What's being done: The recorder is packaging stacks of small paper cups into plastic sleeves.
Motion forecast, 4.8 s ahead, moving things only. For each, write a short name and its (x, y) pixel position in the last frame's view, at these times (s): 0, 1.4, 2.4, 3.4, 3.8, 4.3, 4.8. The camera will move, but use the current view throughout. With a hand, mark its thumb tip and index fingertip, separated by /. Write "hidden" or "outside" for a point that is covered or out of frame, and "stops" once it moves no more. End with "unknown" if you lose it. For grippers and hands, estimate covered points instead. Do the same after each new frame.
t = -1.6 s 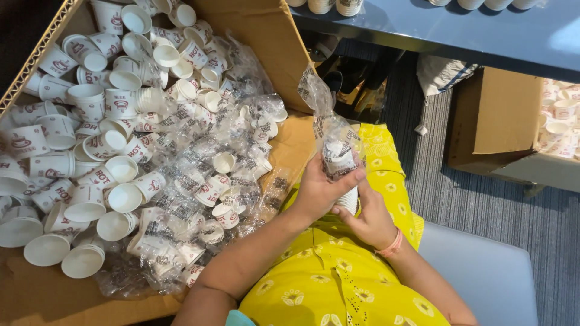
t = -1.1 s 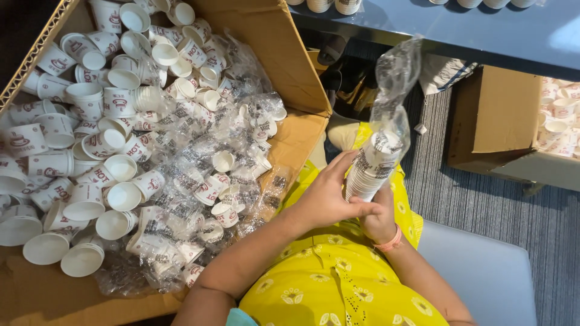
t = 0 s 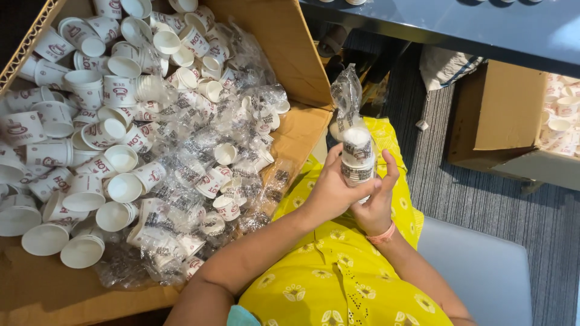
first stack of white paper cups: (358, 163) (354, 147) (316, 143) (282, 130) (382, 156) (391, 166) (355, 186)
first clear printed plastic sleeve: (352, 127) (350, 111) (303, 125) (280, 128) (385, 150) (394, 166) (357, 186)
left hand: (376, 188)/(366, 155) (373, 178)/(370, 155) (344, 160)/(339, 148) (319, 149)/(320, 140) (308, 154)/(326, 151) (342, 173)/(334, 138) (371, 209)/(367, 169)
right hand: (350, 187)/(385, 156) (367, 166)/(381, 139) (336, 154)/(347, 139) (325, 154)/(315, 138) (411, 143)/(405, 139) (414, 150)/(412, 154) (389, 173)/(385, 174)

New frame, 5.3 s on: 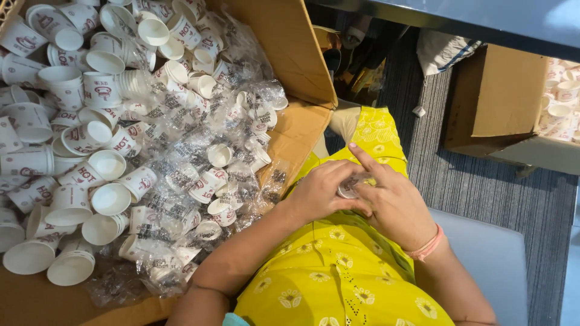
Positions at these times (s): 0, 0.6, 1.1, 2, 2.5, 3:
first stack of white paper cups: (352, 185) (338, 172) (332, 169) (352, 151) (359, 151) (384, 88)
first clear printed plastic sleeve: (352, 185) (338, 170) (332, 169) (352, 151) (359, 151) (384, 88)
left hand: (366, 209)/(362, 174) (339, 167)/(342, 145) (326, 149)/(341, 128) (342, 159)/(331, 129) (348, 173)/(328, 127) (332, 166)/(292, 118)
right hand: (355, 206)/(360, 193) (354, 178)/(359, 157) (331, 186)/(335, 180) (385, 153)/(384, 147) (395, 146)/(375, 130) (356, 111)/(377, 75)

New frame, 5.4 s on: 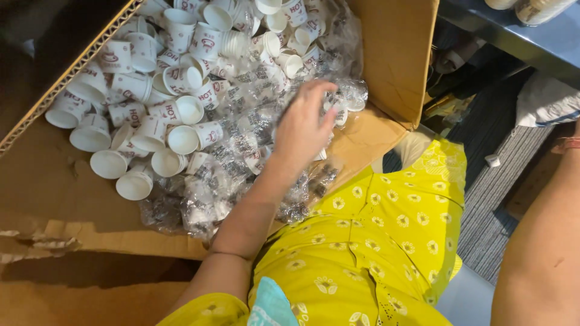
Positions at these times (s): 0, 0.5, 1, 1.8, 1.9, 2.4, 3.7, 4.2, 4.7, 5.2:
second clear printed plastic sleeve: hidden (276, 82) (293, 109) (350, 108) (350, 112) (400, 122) (402, 180) (370, 107) (352, 112) (359, 103)
left hand: (331, 111)/(328, 88) (256, 75)/(250, 72) (255, 117)/(266, 104) (332, 120)/(341, 109) (335, 120)/(344, 110) (302, 96)/(301, 73) (377, 141)/(387, 139) (369, 147)/(369, 124) (378, 145)/(380, 115) (383, 133)/(382, 95)

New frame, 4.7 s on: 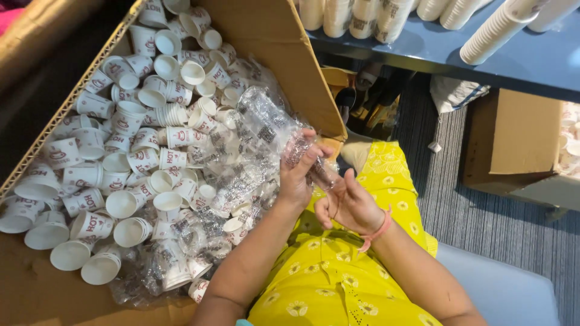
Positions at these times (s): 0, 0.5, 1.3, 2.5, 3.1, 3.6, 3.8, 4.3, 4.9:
second clear printed plastic sleeve: (285, 134) (287, 126) (304, 127) (267, 131) (264, 137) (250, 134) (264, 124) (297, 113) (315, 113)
second stack of white paper cups: (498, 32) (498, 32) (498, 32) (378, 127) (302, 187) (295, 188) (271, 179) (305, 169) (320, 175)
left hand: (317, 154)/(311, 129) (314, 143)/(305, 114) (315, 133)/(319, 125) (257, 125)/(268, 119) (249, 141)/(271, 123) (267, 152)/(271, 127) (310, 165)/(298, 134) (352, 193)/(344, 152) (339, 189)/(323, 133)
right hand: (352, 169)/(307, 160) (312, 205)/(321, 147) (311, 203)/(310, 154) (378, 153)/(391, 130) (339, 211)/(345, 178) (339, 230)/(336, 195) (342, 218)/(331, 187) (337, 202)/(355, 160) (333, 206)/(366, 176)

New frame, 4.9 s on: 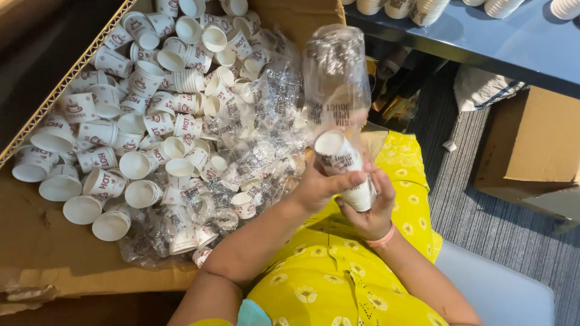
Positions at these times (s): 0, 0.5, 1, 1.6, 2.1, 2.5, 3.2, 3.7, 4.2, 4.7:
second clear printed plastic sleeve: (337, 100) (346, 101) (327, 108) (325, 122) (344, 136) (345, 130) (332, 138) (358, 135) (363, 128) (354, 122)
second stack of white paper cups: (345, 170) (353, 155) (342, 152) (334, 151) (347, 159) (353, 137) (335, 143) (358, 138) (361, 132) (354, 126)
left hand: (355, 184)/(344, 122) (371, 182)/(374, 163) (357, 153)/(354, 141) (339, 131)/(325, 105) (363, 154)/(356, 144) (377, 175)/(371, 154) (346, 144)/(347, 143) (372, 171)/(336, 128) (378, 184)/(368, 149) (375, 178)/(367, 149)
right hand: (342, 199)/(383, 173) (351, 189)/(399, 166) (340, 186)/(381, 160) (331, 194)/(363, 163) (349, 178)/(378, 152) (363, 162)/(375, 146) (361, 185)/(361, 166) (375, 160)/(376, 155) (380, 167)/(378, 165) (414, 168)/(411, 169)

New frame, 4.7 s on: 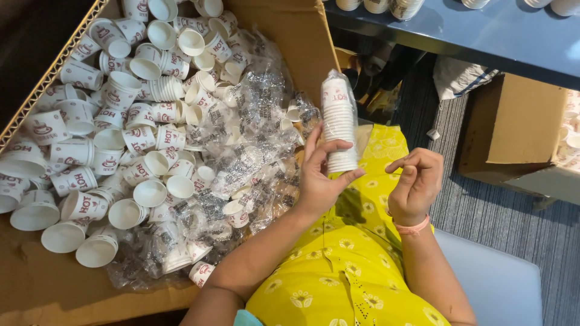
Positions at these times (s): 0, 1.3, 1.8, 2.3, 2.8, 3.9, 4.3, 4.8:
second clear printed plastic sleeve: (340, 120) (362, 137) (347, 126) (351, 129) (355, 149) (353, 161) (338, 143) (345, 151)
second stack of white paper cups: (340, 125) (362, 142) (346, 131) (351, 135) (355, 153) (353, 161) (338, 143) (345, 151)
left hand: (364, 176)/(354, 146) (365, 189)/(376, 154) (351, 180)/(361, 143) (359, 181)/(365, 146) (349, 179)/(360, 143) (353, 168)/(351, 162) (334, 172)/(343, 158) (329, 167)/(336, 157)
right hand: (402, 163)/(399, 164) (369, 175)/(375, 168) (362, 178)/(368, 169) (366, 180)/(371, 173) (366, 181)/(369, 172) (365, 172)/(372, 171) (359, 183)/(362, 176) (347, 189)/(351, 191)

